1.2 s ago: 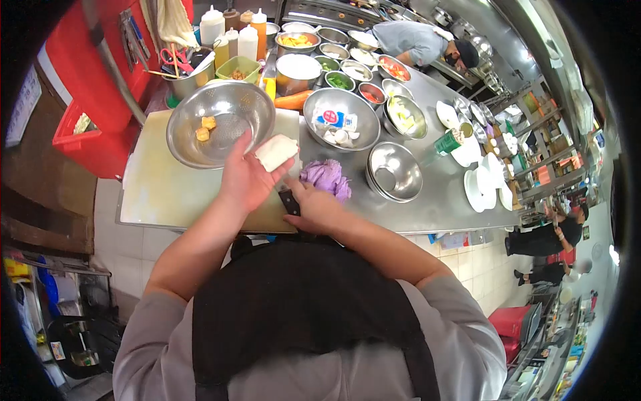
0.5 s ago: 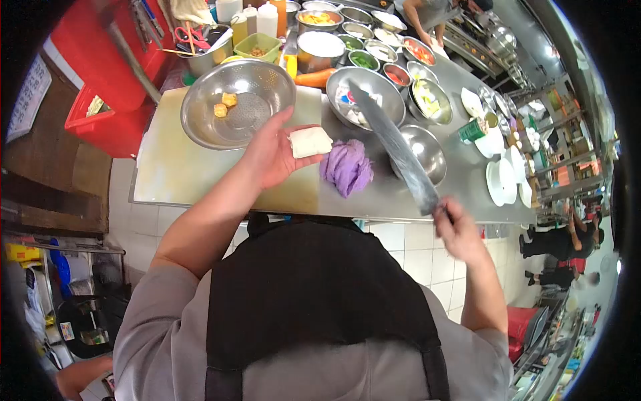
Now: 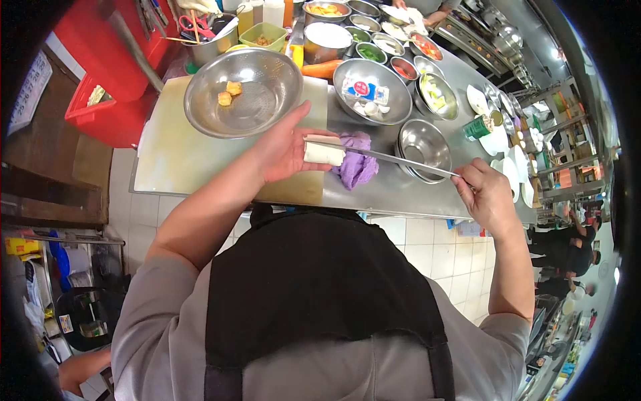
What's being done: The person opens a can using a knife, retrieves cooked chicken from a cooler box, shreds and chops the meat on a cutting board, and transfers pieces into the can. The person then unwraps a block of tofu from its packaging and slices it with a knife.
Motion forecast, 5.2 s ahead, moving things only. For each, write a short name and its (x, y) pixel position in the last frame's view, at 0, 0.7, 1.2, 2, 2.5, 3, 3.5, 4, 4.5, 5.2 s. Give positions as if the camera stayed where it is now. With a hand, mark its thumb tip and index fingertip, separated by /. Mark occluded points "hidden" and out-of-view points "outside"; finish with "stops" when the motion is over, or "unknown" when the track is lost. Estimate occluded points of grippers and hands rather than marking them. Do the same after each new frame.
white tofu block: (324, 150) (323, 154) (320, 121) (321, 112) (323, 110) (319, 105) (310, 105) (163, 130) (137, 162) (238, 128)
large black-handled knife: (396, 159) (408, 149) (409, 150) (393, 160) (398, 130) (395, 125) (396, 126) (266, 164) (243, 147) (243, 147)
steel colander with fried cubes: (243, 93) (243, 93) (243, 93) (243, 93) (243, 93) (243, 93) (243, 93) (243, 93) (245, 93) (386, 85)
left hand: (306, 101)/(336, 138) (303, 121)/(331, 141) (289, 98)/(320, 105) (293, 95)/(324, 97) (295, 94)/(319, 97) (289, 88)/(317, 92) (274, 87)/(305, 91) (129, 129)/(155, 112) (112, 159)/(136, 144) (217, 109)/(246, 102)
right hand: (457, 180)/(461, 178) (468, 168)/(469, 158) (457, 178)/(456, 171) (438, 179)/(438, 172) (467, 175)/(460, 157) (466, 172)/(458, 151) (471, 177)/(464, 157) (316, 175)/(306, 161) (283, 105)/(282, 111) (424, 161)/(406, 166)

